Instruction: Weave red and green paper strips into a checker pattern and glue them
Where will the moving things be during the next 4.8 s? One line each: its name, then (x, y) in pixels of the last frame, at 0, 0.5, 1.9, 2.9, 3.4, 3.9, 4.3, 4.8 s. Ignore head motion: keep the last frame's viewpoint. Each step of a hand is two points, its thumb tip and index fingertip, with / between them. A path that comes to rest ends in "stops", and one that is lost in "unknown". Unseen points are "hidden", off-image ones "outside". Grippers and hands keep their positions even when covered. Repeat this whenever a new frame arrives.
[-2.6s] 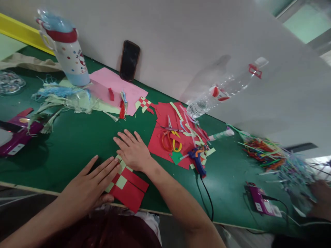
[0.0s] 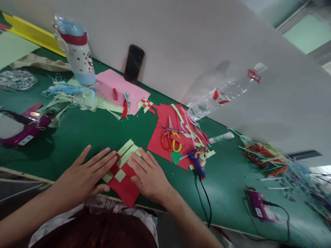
red and green woven paper piece: (123, 173) (122, 173) (127, 169) (127, 166) stops
left hand: (111, 186)/(119, 160) (113, 188)/(119, 159) (125, 182)/(123, 179) (115, 180)/(119, 177) (118, 180)/(122, 178) (110, 182)/(123, 179) (114, 183)/(121, 176) (112, 199)/(121, 171)
right hand: (130, 177)/(127, 159) (121, 164)/(120, 148) (149, 177)/(141, 174) (144, 182)/(143, 172) (135, 188)/(131, 182) (121, 193)/(125, 174) (134, 187)/(136, 170) (135, 182)/(139, 165)

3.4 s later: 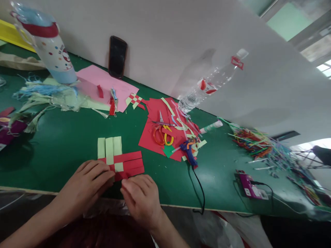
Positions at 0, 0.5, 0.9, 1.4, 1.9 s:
left hand: (110, 179)/(115, 176) (102, 182)/(115, 177) (106, 182)/(113, 174) (105, 198)/(112, 169) (109, 193)/(114, 163)
right hand: (127, 185)/(122, 179) (114, 191)/(117, 172) (128, 184)/(129, 167) (129, 179)/(132, 161) (119, 171)/(121, 155)

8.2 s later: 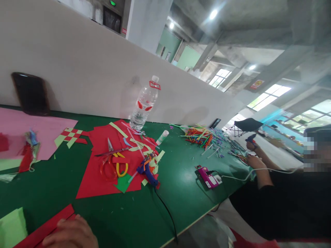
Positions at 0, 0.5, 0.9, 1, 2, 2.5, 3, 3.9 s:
red and green woven paper piece: (26, 236) (19, 247) outside outside outside outside outside outside
right hand: (41, 237)/outside (57, 231)/(36, 236) (71, 237)/(51, 236) (67, 241)/(50, 235) outside outside outside outside

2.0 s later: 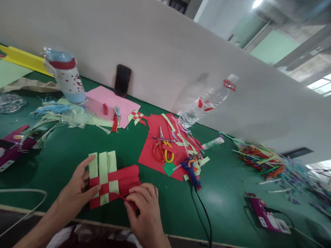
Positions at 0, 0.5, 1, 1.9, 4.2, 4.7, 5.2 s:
red and green woven paper piece: (111, 182) (111, 182) (109, 181) (105, 185) hidden (126, 162) (113, 171)
right hand: (128, 198)/(127, 202) (121, 206)/(118, 209) (132, 201)/(128, 184) (118, 182)/(122, 181) (191, 132)/(194, 131) (159, 140)/(155, 135) (131, 167)/(132, 151)

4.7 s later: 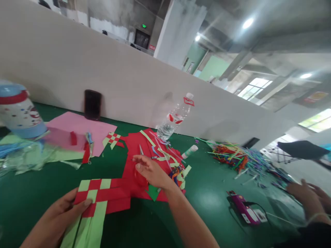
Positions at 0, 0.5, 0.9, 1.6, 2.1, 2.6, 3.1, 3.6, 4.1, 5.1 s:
red and green woven paper piece: (98, 202) (79, 221) (74, 232) (81, 188) (76, 223) (72, 225) (74, 224) (76, 222) (74, 224) (78, 220)
left hand: (92, 200)/(95, 189) (74, 216)/(82, 199) (70, 220)/(79, 210) (63, 205)/(71, 196) outside/(72, 246) outside outside outside outside (68, 237)/(82, 231)
right hand: (135, 163)/(132, 157) (105, 206)/(106, 183) (101, 216)/(103, 187) (133, 181)/(135, 169) (130, 205)/(130, 193) (111, 225)/(98, 224) (110, 217)/(99, 216) (116, 209)/(107, 210) (116, 209)/(108, 204) (106, 200)/(101, 196)

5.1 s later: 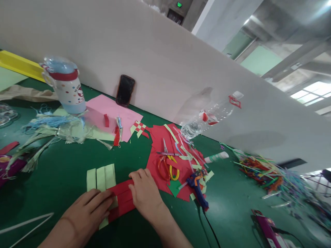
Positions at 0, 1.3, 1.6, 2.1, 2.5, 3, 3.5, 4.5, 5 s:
red and green woven paper piece: (110, 195) (111, 194) (112, 196) (118, 202) (113, 208) (113, 209) (112, 209) stops
left hand: (104, 207)/(113, 205) (97, 225)/(106, 204) (95, 219)/(103, 205) (89, 218)/(107, 209) (106, 208)/(111, 210) (103, 207)/(113, 199) (105, 202)/(111, 193) (84, 207)/(99, 204) (74, 230)/(97, 222)
right hand: (133, 184)/(129, 180) (135, 185)/(129, 177) (136, 188)/(130, 178) (137, 210)/(132, 194) (132, 205)/(130, 196) (129, 188)/(126, 183) (127, 187)/(119, 187) (117, 208)/(116, 186) outside/(107, 228)

